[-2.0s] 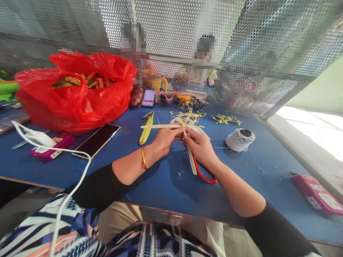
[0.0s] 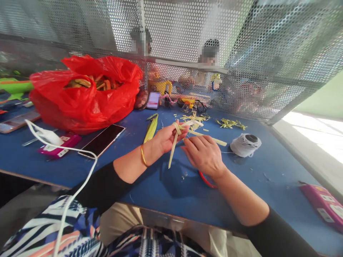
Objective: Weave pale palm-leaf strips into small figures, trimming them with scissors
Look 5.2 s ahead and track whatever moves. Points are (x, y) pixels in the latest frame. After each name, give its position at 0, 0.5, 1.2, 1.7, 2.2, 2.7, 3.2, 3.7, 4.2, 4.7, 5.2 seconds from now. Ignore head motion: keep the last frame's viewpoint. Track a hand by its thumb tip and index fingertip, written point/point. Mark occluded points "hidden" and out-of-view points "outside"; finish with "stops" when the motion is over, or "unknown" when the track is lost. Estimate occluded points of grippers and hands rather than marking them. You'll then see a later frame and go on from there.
pale woven palm-leaf figure: (178, 129) (185, 135) (188, 135) (182, 130) (193, 135) (188, 134) (192, 132) (192, 135) (194, 139) (194, 145) (201, 148)
left hand: (179, 123)/(184, 124) (191, 126)/(193, 130) (194, 137)/(195, 133) (188, 130)/(186, 126) (198, 140)/(194, 139) (193, 137)/(190, 139) (199, 137)/(191, 138) (197, 140)/(191, 141) (199, 144)/(195, 145) (196, 148)/(192, 154) (206, 153)/(199, 158)
right hand: (184, 146)/(182, 145) (190, 142)/(186, 144) (195, 136)/(197, 138) (189, 140)/(185, 135) (197, 132)/(200, 139) (194, 138)/(196, 140) (205, 130)/(200, 129) (200, 131)/(201, 139) (194, 138)/(196, 143) (193, 138)/(194, 144) (206, 124)/(208, 131)

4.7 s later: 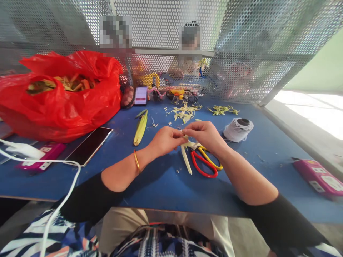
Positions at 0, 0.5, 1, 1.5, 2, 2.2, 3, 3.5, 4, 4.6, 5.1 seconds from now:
pale woven palm-leaf figure: (185, 138) (193, 140) (186, 133) (184, 129) (172, 119) (174, 119) (179, 122) (177, 126) (187, 136) (188, 147) (192, 146)
left hand: (188, 140)/(184, 147) (198, 144)/(191, 150) (190, 136)/(192, 139) (187, 132)/(188, 137) (177, 118)/(177, 121) (182, 122)/(181, 122) (180, 122)/(179, 122) (184, 125)/(182, 127) (189, 133)/(190, 142) (198, 145)/(192, 151) (201, 149)/(188, 158)
right hand: (183, 130)/(185, 136) (195, 113)/(198, 121) (198, 109)/(200, 113) (189, 118)/(191, 123) (183, 128)/(186, 130) (173, 134)/(174, 139) (189, 115)/(193, 122) (200, 109)/(201, 117) (189, 119)/(191, 125) (178, 132)/(182, 135) (187, 124)/(189, 129)

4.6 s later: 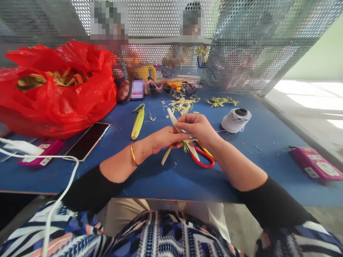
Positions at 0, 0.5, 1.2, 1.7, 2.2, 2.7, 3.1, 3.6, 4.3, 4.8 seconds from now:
pale woven palm-leaf figure: (185, 138) (188, 137) (179, 128) (176, 116) (172, 112) (173, 119) (172, 115) (176, 118) (180, 127) (179, 131)
left hand: (194, 136)/(189, 143) (197, 141)/(184, 149) (186, 122)/(183, 131) (183, 118)/(183, 118) (177, 115)/(179, 113) (179, 116)/(176, 119) (179, 111)/(176, 118) (178, 119)/(178, 120) (184, 131)/(183, 135) (186, 136)/(185, 143)
right hand: (174, 124)/(178, 127) (183, 116)/(186, 121) (186, 121)/(186, 126) (174, 126)/(175, 133) (182, 116)/(185, 123) (184, 121)/(184, 127) (185, 122)/(189, 129) (180, 111)/(181, 123) (180, 118)/(184, 123) (173, 125)/(177, 128)

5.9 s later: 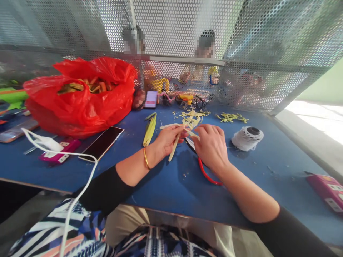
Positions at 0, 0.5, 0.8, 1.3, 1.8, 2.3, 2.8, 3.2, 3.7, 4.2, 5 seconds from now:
pale woven palm-leaf figure: (183, 128) (186, 129) (184, 128) (183, 127) (193, 136) (192, 137) (185, 132) (185, 130) (195, 125) (190, 131) (191, 135)
left hand: (185, 127)/(188, 128) (190, 134)/(191, 132) (188, 131)/(188, 129) (186, 127)/(186, 128) (198, 140)/(197, 140) (195, 137)/(195, 142) (189, 131)/(188, 133) (188, 131)/(189, 130) (174, 119)/(170, 118) (192, 130)/(194, 133) (195, 136)/(199, 133)
right hand: (192, 134)/(192, 138) (183, 144)/(183, 149) (185, 141)/(181, 143) (189, 136)/(191, 145) (196, 127)/(200, 135) (198, 122)/(198, 131) (189, 136)/(194, 144) (194, 135)/(193, 140) (201, 129)/(196, 130) (197, 132)/(192, 132) (190, 137)/(193, 141)

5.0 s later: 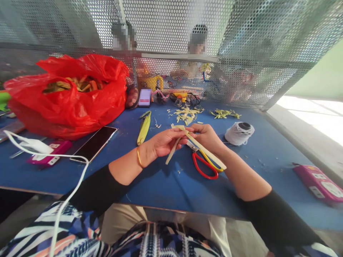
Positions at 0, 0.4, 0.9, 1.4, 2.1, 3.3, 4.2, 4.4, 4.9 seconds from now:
pale woven palm-leaf figure: (184, 131) (185, 131) (190, 145) (173, 127) (182, 131) (175, 127) (178, 125) (178, 126) (182, 130)
left hand: (188, 133)/(192, 129) (188, 133)/(193, 131) (193, 147)/(197, 150) (176, 125)/(180, 122) (182, 128)/(189, 128) unknown
right hand: (183, 134)/(186, 137) (188, 136)/(186, 134) (185, 130)/(188, 133) (174, 146)/(177, 147) (189, 127)/(189, 131) (179, 138)/(177, 138) (185, 129)/(187, 130) (187, 130)/(187, 135) (189, 125)/(189, 127)

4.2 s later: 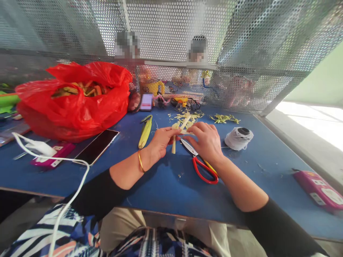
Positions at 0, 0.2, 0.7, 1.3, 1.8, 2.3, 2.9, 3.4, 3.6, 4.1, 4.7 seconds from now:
pale woven palm-leaf figure: (178, 129) (178, 130) (183, 134) (177, 128) (183, 131) (183, 132) (185, 137) (186, 137) (185, 137) (187, 139) (193, 151)
left hand: (182, 131)/(181, 132) (183, 131)/(182, 130) (188, 137)/(188, 138) (181, 131)/(180, 131) (186, 135)/(183, 135) (188, 136)/(183, 135) (185, 141)/(186, 140) (186, 141)/(187, 139) (186, 141)/(185, 140) (186, 142)/(186, 143) (195, 151)/(192, 155)
right hand: (185, 133)/(187, 134) (188, 134)/(188, 139) (190, 129)/(190, 132) (190, 133)/(185, 131) (191, 127)/(190, 129) (187, 135)/(191, 140) (186, 136)/(189, 136) (188, 139)/(189, 137) (188, 139)/(190, 140) (188, 139)/(190, 136) (193, 126)/(198, 131)

